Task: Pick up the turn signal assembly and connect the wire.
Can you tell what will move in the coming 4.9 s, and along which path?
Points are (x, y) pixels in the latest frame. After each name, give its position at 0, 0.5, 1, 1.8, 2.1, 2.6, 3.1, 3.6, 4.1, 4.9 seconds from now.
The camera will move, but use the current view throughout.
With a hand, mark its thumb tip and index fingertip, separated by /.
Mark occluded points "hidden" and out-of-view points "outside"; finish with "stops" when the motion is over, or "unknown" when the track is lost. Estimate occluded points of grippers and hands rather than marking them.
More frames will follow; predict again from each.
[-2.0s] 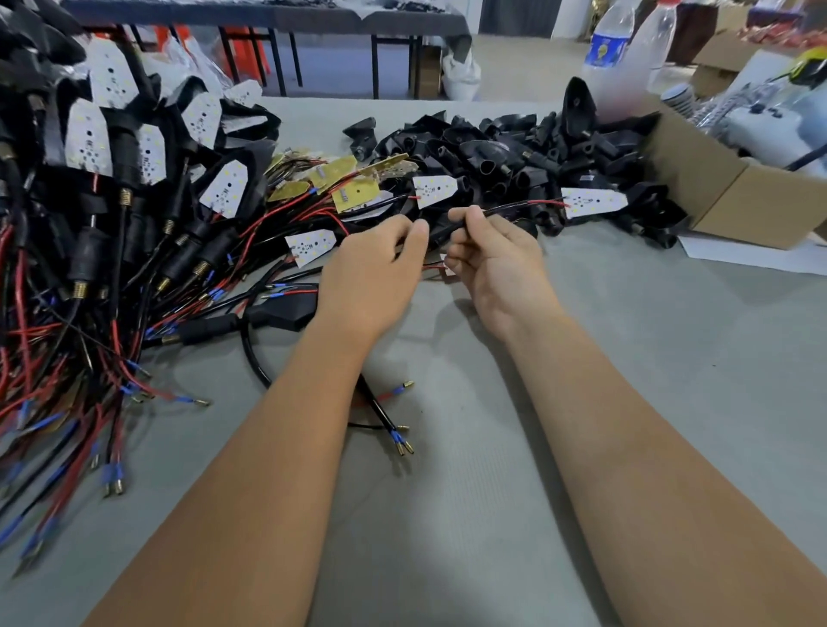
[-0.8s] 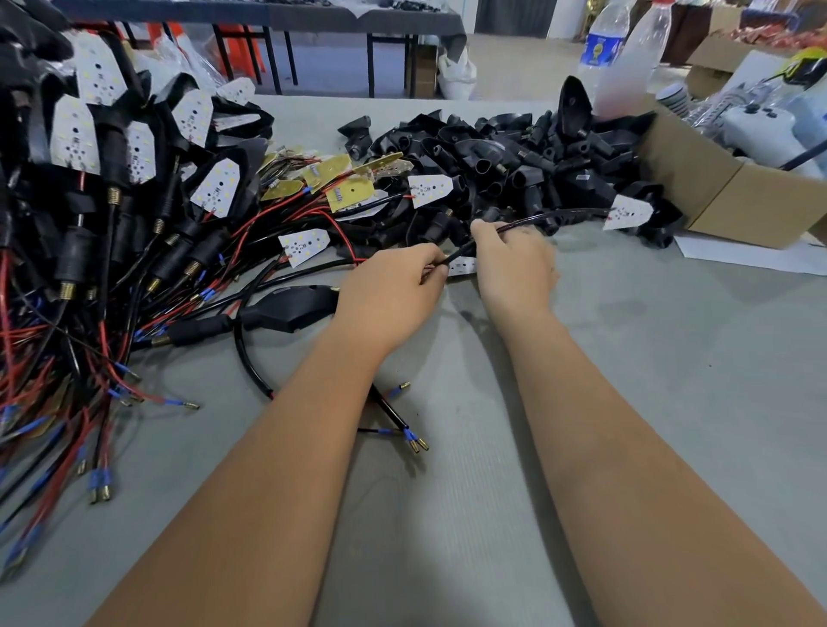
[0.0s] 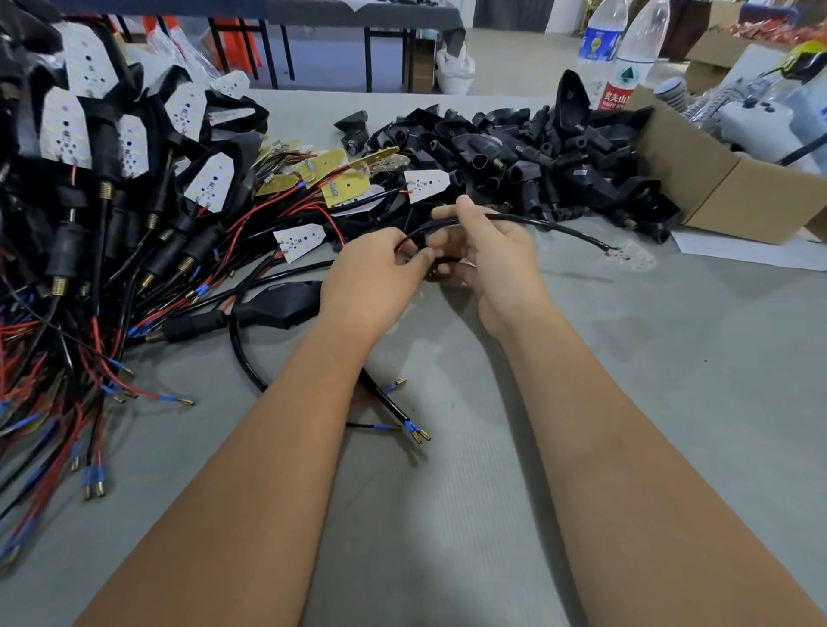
white LED board with sleeved red and black wires: (631, 257) (644, 285) (679, 289) (704, 311) (704, 310) (723, 314) (719, 313) (713, 322) (711, 321) (702, 331)
black turn signal housing: hidden hidden hidden (435, 242) (435, 242) (435, 242) (435, 242) (435, 242) (444, 227) (443, 221)
left hand: (426, 245)/(415, 259) (414, 235)/(414, 246) (424, 232)/(419, 253) (418, 217)/(419, 241) (415, 221)/(414, 262) (439, 254)/(416, 246) (419, 227)/(432, 229) (420, 233)/(418, 224) (424, 254)/(415, 229) (426, 225)/(431, 216)
right hand: (461, 200)/(434, 219) (433, 225)/(417, 223) (458, 213)/(449, 212) (456, 218)/(463, 205) (455, 219)/(464, 205) (487, 216)/(489, 207) (480, 210)/(479, 204) (445, 232)/(442, 229) (460, 237)/(456, 236) (446, 224)/(444, 226)

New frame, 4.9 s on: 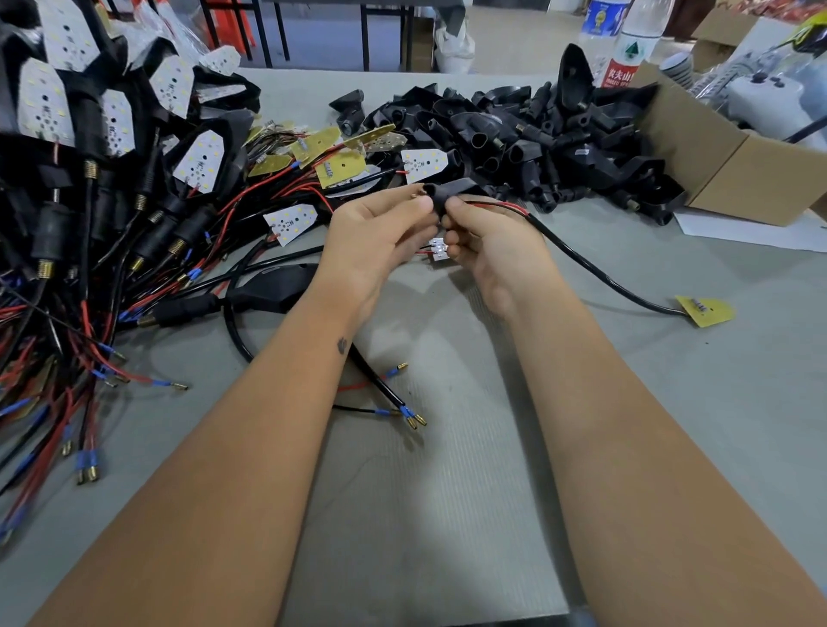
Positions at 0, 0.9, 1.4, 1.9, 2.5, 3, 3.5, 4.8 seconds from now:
white LED board with sleeved red and black wires: (704, 312) (684, 293) (640, 277) (578, 231) (521, 189) (458, 195) (439, 209) (468, 344)
black turn signal housing: (442, 197) (432, 204) (424, 204) (425, 199) (404, 191) (413, 205) (410, 202) (447, 321)
left hand: (424, 206)/(430, 196) (412, 183)/(424, 192) (368, 173)/(392, 169) (364, 185)/(404, 191) (343, 187)/(382, 186) (377, 181)/(404, 186) (384, 190)/(405, 184) (348, 188)/(375, 189)
right hand: (445, 205)/(443, 207) (449, 185)/(445, 210) (457, 186)/(464, 210) (469, 189)/(469, 194) (512, 181)/(490, 194) (446, 208)/(444, 206) (446, 217)/(462, 217) (415, 233)/(411, 248)

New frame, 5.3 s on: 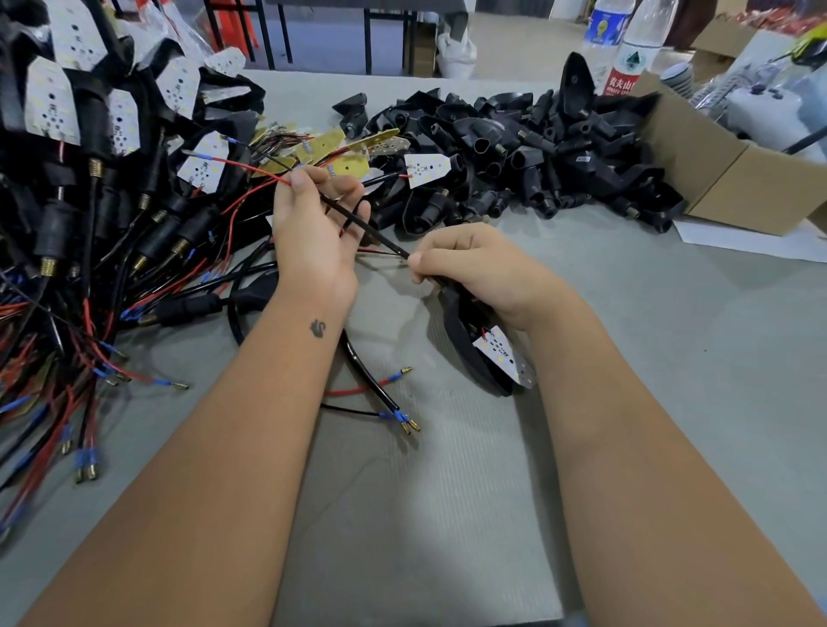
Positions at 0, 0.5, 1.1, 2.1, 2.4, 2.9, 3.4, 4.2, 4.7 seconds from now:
white LED board with sleeved red and black wires: (500, 354) (504, 348) (494, 353) (498, 356) (495, 368) (486, 390) (485, 392) (477, 397) (478, 409)
black turn signal housing: (476, 336) (474, 346) (457, 361) (449, 378) (446, 384) (435, 397) (434, 398) (427, 403) (425, 411)
black rubber stalk with threaded bolt: (478, 207) (478, 207) (475, 240) (497, 212) (491, 201) (485, 198) (474, 206) (460, 215) (453, 206)
left hand: (298, 180)/(327, 180) (345, 175)/(365, 178) (399, 215)/(411, 224) (406, 222)/(425, 230) (412, 233)/(432, 235) (417, 220)/(427, 231) (419, 217)/(416, 230) (430, 217)/(432, 227) (400, 195)/(422, 210)
right hand: (406, 262)/(417, 284) (487, 213)/(470, 216) (499, 250)/(476, 221) (470, 209)/(478, 209) (489, 178)/(477, 195) (490, 170)/(469, 192) (472, 180)/(459, 198) (462, 185)/(450, 208) (441, 204)/(447, 201)

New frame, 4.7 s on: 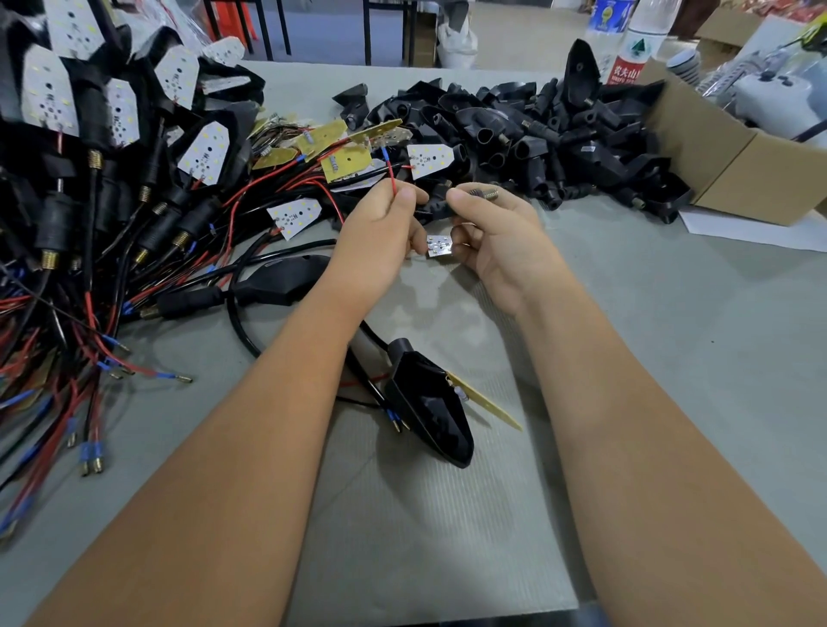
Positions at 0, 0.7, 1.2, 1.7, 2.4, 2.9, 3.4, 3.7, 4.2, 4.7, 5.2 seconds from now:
white LED board with sleeved red and black wires: (483, 402) (486, 440) (492, 458) (478, 457) (490, 503) (469, 482) (452, 452) (451, 451) (450, 462) (443, 477) (445, 467)
black turn signal housing: (430, 405) (428, 416) (430, 416) (428, 410) (429, 410) (425, 391) (427, 365) stops
black rubber stalk with threaded bolt: (463, 198) (461, 201) (441, 209) (445, 201) (438, 221) (437, 220) (453, 204) (452, 203) (456, 197) (449, 204) (457, 196)
left hand: (404, 188)/(426, 203) (431, 220)/(431, 207) (402, 208)/(425, 210) (411, 200)/(427, 209) (403, 194)/(426, 191) (377, 182)/(390, 162) (395, 205)/(414, 193) (395, 219)/(418, 208) (404, 211)/(412, 189) (417, 214)/(415, 187) (413, 194)/(424, 194)
right hand: (446, 197)/(452, 194) (462, 189)/(472, 190) (447, 189)/(432, 205) (493, 177)/(461, 176) (454, 205)/(442, 202) (458, 209)/(452, 206) (478, 203)/(473, 195) (480, 203)/(474, 192) (483, 195)/(476, 184) (472, 199)/(466, 189) (481, 196)/(476, 186)

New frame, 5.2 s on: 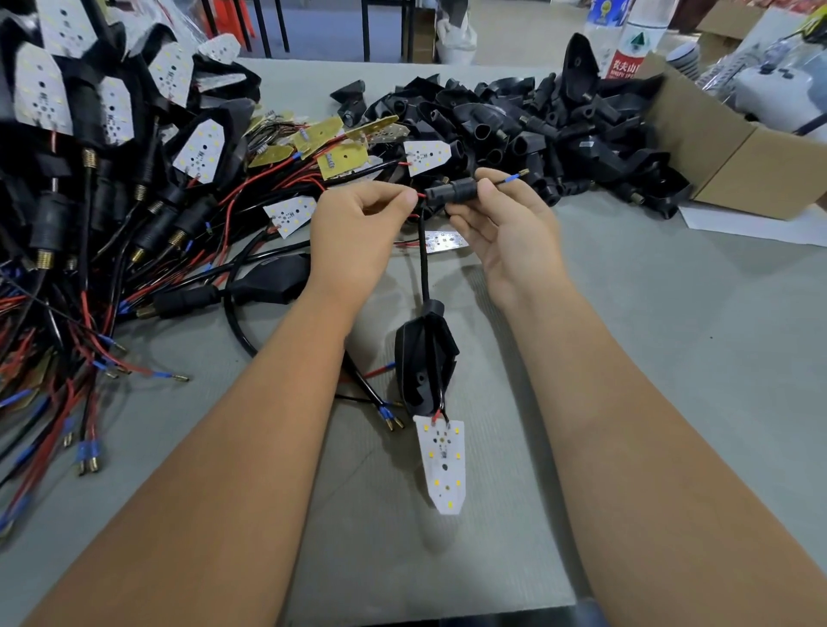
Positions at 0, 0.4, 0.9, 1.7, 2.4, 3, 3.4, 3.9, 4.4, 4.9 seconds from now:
white LED board with sleeved red and black wires: (442, 463) (438, 471) (434, 478) (450, 488) (456, 473) (454, 439) (464, 436) (418, 434) (421, 426) (435, 391)
black turn signal housing: (426, 358) (424, 360) (426, 361) (424, 360) (426, 357) (425, 353) (423, 352) (406, 345) (420, 337) (427, 315)
black rubber stalk with threaded bolt: (454, 191) (450, 194) (446, 199) (446, 202) (451, 201) (458, 203) (459, 211) (459, 208) (458, 218) (460, 221)
left hand: (409, 190)/(420, 190) (396, 193)/(402, 192) (414, 206)/(421, 207) (408, 207)/(412, 215) (425, 219)/(434, 217) (426, 229)/(434, 211) (438, 223)/(430, 193) (432, 208)/(432, 204) (440, 237)/(451, 257) (447, 234)/(457, 261)
right hand: (477, 191)/(472, 181) (472, 187)/(469, 183) (451, 203)/(469, 188) (450, 195)/(455, 193) (459, 179)/(474, 200) (467, 180)/(469, 189) (466, 179)/(464, 199) (465, 176)/(460, 194) (448, 182)/(453, 204) (457, 179)/(457, 204)

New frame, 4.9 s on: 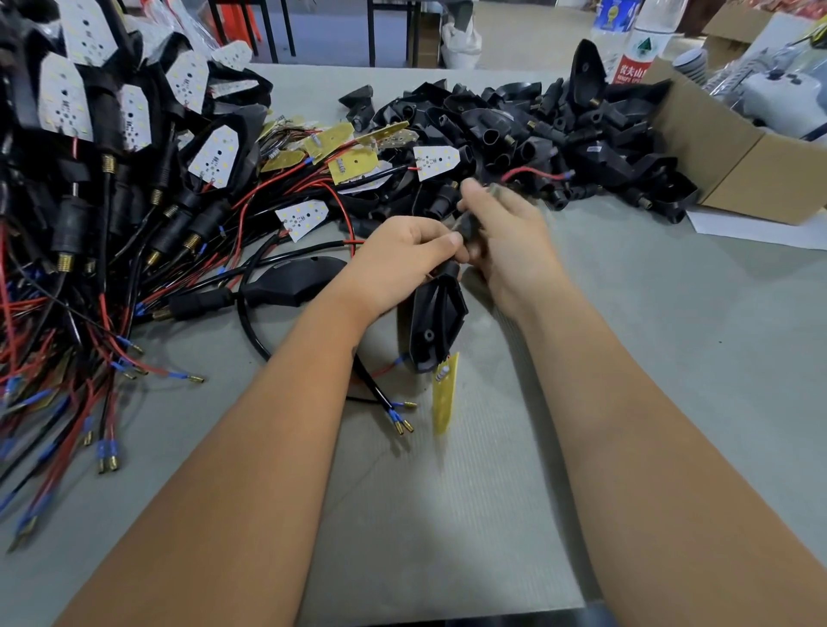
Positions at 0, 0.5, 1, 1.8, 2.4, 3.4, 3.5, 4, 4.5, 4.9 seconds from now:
white LED board with sleeved red and black wires: (445, 393) (447, 367) (446, 338) (397, 280) (406, 239) (424, 235) (427, 235) (406, 206) (399, 208) (394, 206)
black turn signal housing: (437, 318) (431, 311) (421, 299) (429, 245) (429, 247) (429, 233) (432, 232) (408, 201) (403, 204) (398, 202)
black rubber stalk with threaded bolt: (469, 225) (484, 215) (472, 193) (535, 193) (548, 190) (561, 179) (567, 180) (547, 202) (561, 222) (566, 222)
left hand: (457, 238)/(467, 264) (461, 244)/(472, 266) (442, 213)/(442, 225) (436, 268)/(412, 243) (417, 223)/(413, 228) (426, 210)/(412, 229) (433, 210)/(407, 218) (407, 188)/(405, 177) (400, 185)/(396, 183) (392, 181)/(387, 182)
right hand: (467, 183)/(467, 209) (484, 176)/(478, 201) (452, 215)/(453, 193) (504, 195)/(530, 184) (522, 183)/(532, 179) (474, 200)/(482, 185) (478, 199)/(486, 183) (477, 184)/(466, 185) (530, 183)/(492, 199) (575, 197)/(522, 183)

